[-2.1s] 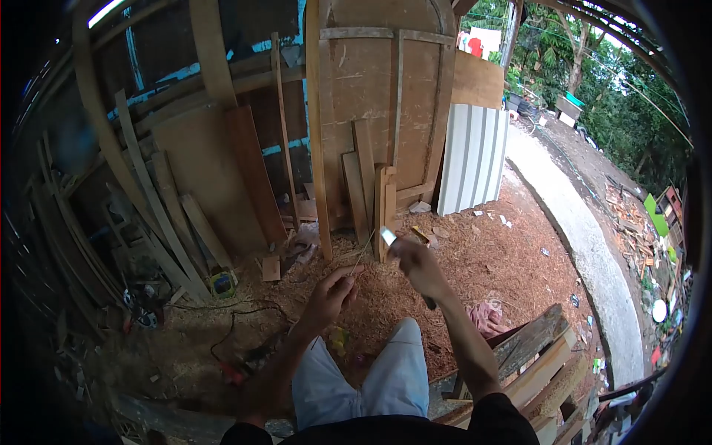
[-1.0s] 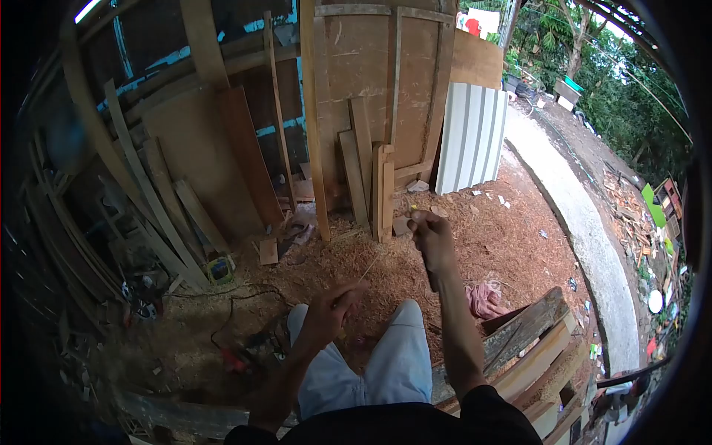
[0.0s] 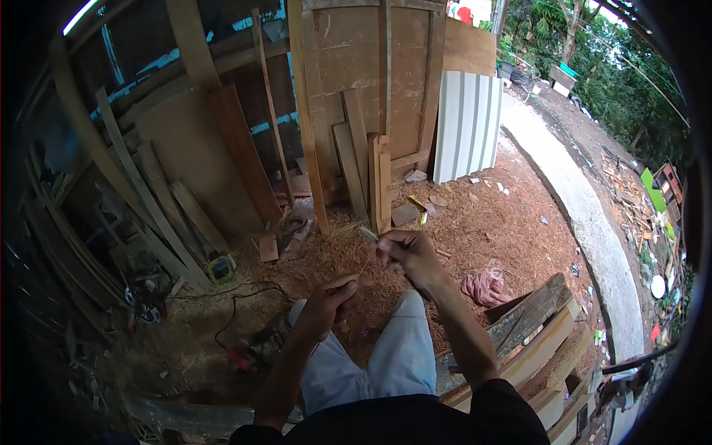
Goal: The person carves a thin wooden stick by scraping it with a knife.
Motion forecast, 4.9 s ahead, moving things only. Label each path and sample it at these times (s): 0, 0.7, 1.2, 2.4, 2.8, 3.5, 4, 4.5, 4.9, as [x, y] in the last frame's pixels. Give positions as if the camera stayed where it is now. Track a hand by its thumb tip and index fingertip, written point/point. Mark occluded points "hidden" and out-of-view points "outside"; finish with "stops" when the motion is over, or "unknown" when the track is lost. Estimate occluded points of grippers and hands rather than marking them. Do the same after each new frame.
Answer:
small knife with dark handle: [396, 258] [417, 251] [393, 264] [395, 264] [385, 275] [397, 252] [389, 271] [393, 260] [420, 240]
thin wooden stick: [360, 271] [340, 275] [350, 265] [344, 284] [344, 294] [345, 294] [343, 297] [343, 296] [337, 303]
left hand: [354, 283]/[368, 280] [336, 280]/[351, 279] [348, 272]/[360, 272] [351, 269]/[356, 254] [351, 270]/[362, 253] [350, 274]/[360, 257] [354, 276]/[363, 261] [351, 271]/[357, 254] [349, 278]/[355, 260]
right hand: [380, 243]/[374, 251] [405, 220]/[396, 225] [366, 253]/[366, 249] [383, 242]/[374, 244] [369, 264]/[362, 242] [383, 241]/[381, 222] [368, 267]/[364, 237] [374, 250]/[374, 222] [408, 213]/[410, 200]

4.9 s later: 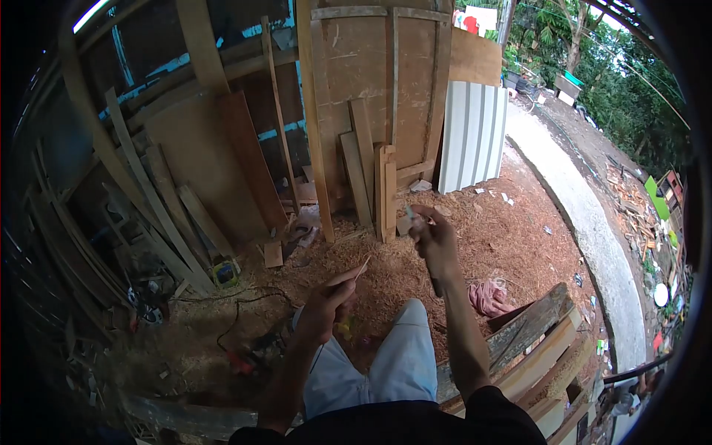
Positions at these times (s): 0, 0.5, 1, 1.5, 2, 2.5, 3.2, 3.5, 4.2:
small knife with dark handle: [424, 248] [388, 282] [392, 282] [399, 264] [392, 279] stops
left hand: [353, 284]/[360, 267] [363, 281]/[367, 263] [368, 284]/[372, 272] [359, 286]/[367, 270] stops
right hand: [412, 222]/[415, 209] [375, 270]/[371, 245] [373, 274]/[366, 248] [382, 258]/[378, 234] [370, 274]/[367, 246] [379, 262]/[375, 237] [374, 267]/[370, 244] [377, 263]/[372, 239] [373, 270]/[366, 252]

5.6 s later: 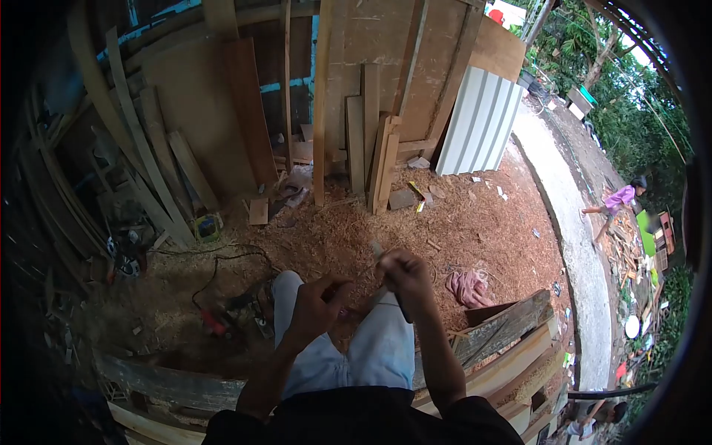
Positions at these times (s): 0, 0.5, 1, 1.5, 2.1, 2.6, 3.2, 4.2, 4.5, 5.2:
small knife with dark handle: [393, 280] [413, 274] [415, 275] [389, 277] [410, 275] [411, 270] [396, 274] [391, 284] [388, 285] [395, 282]
right hand: [386, 259]/[380, 264] [410, 249]/[406, 256] [408, 247]/[404, 249] [375, 264]/[369, 264] [395, 254]/[390, 257] [401, 249]/[398, 256] [382, 258]/[378, 261] [378, 272]/[377, 278] [374, 272]/[372, 277] [381, 268]/[378, 275]

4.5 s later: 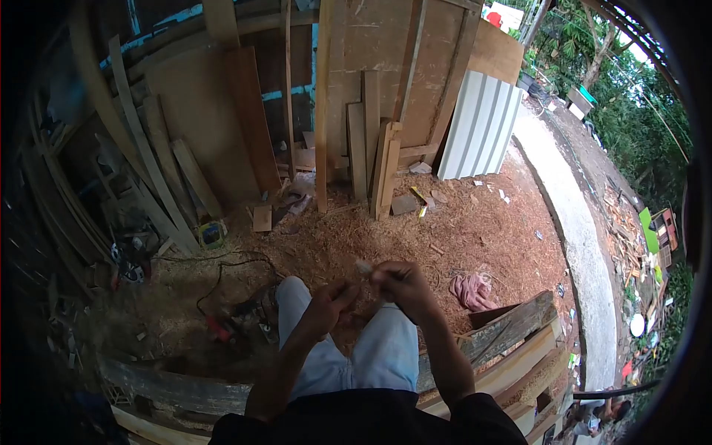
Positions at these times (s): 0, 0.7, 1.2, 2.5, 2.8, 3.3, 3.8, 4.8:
small knife with dark handle: [389, 287] [396, 284] [394, 273] [392, 285] [434, 260] [438, 233] [405, 261] [434, 254]
thin wooden stick: [356, 288] [359, 289] [359, 281] [339, 222] [352, 234] [381, 248] [359, 252] [372, 271]
left hand: [354, 287]/[359, 292] [356, 283]/[359, 292] [353, 280]/[357, 290] [337, 219]/[339, 217] [298, 219]/[300, 224] [349, 293]/[350, 286] [355, 262]/[354, 258] [362, 287]/[363, 280]
right hand: [376, 274]/[374, 279] [382, 270]/[380, 278] [380, 262]/[378, 268] [370, 274]/[367, 272] [409, 252]/[408, 250] [427, 207]/[425, 207] [392, 246]/[383, 244] [422, 221]/[415, 229]

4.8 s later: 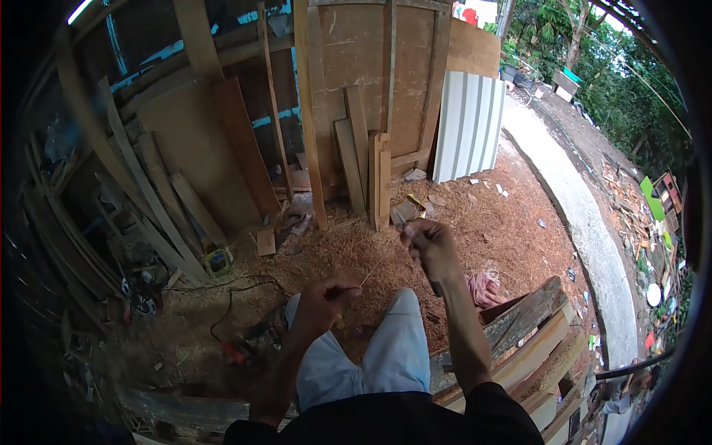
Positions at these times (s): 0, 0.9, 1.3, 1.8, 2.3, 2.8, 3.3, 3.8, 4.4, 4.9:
small knife with dark handle: [422, 256] [409, 258] [385, 266] [394, 257] [416, 249] [377, 266] [394, 252] [412, 231] [368, 263] [369, 257]
thin wooden stick: [365, 278] [359, 278] [356, 269] [359, 266] [362, 266] [353, 264] [353, 259] [351, 254] [349, 237] [349, 246]
left hand: [357, 294]/[358, 288] [353, 290]/[354, 284] [349, 280]/[350, 277] [355, 271]/[355, 269] [346, 282]/[349, 281] [350, 267]/[352, 264] [339, 273]/[342, 272] [327, 277]/[328, 278] [337, 249]/[344, 252] [341, 256]/[343, 257]
right hand: [407, 226]/[401, 234] [386, 236]/[385, 244] [370, 252]/[366, 256] [380, 240]/[378, 248] [398, 220]/[396, 227] [362, 255]/[360, 259] [381, 227]/[379, 233] [399, 200]/[396, 204] [355, 243]/[349, 248] [355, 242]/[352, 247]

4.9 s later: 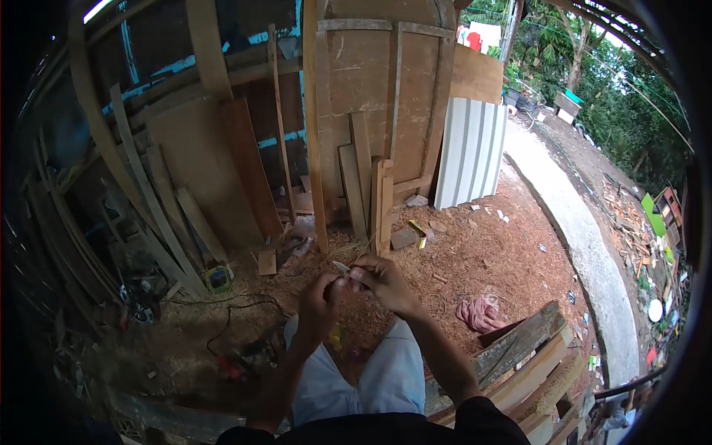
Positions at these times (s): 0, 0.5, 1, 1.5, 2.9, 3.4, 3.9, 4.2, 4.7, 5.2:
small knife with dark handle: [367, 284] [406, 268] [399, 274] [376, 287] [385, 286] [375, 287] [402, 267] [386, 278] [385, 282] [350, 292]
thin wooden stick: [348, 273] [346, 282] [351, 281] [352, 282] [354, 282] [349, 284] [349, 286] [350, 280] [347, 285] [320, 280]
left hand: [341, 282]/[342, 283] [336, 290]/[335, 289] [341, 292]/[341, 294] [350, 285]/[347, 287] [350, 288]/[347, 289] [344, 292]/[343, 295] [331, 304]/[331, 308] [338, 298]/[338, 299] [341, 293]/[339, 290] [318, 286]/[317, 283]
right hand: [354, 269]/[351, 273] [389, 244]/[385, 246] [388, 245]/[381, 256] [361, 266]/[359, 279] [373, 258]/[367, 267] [359, 264]/[354, 271] [391, 237]/[384, 241] [375, 251]/[370, 255] [374, 254]/[368, 261] [339, 266]/[333, 266]

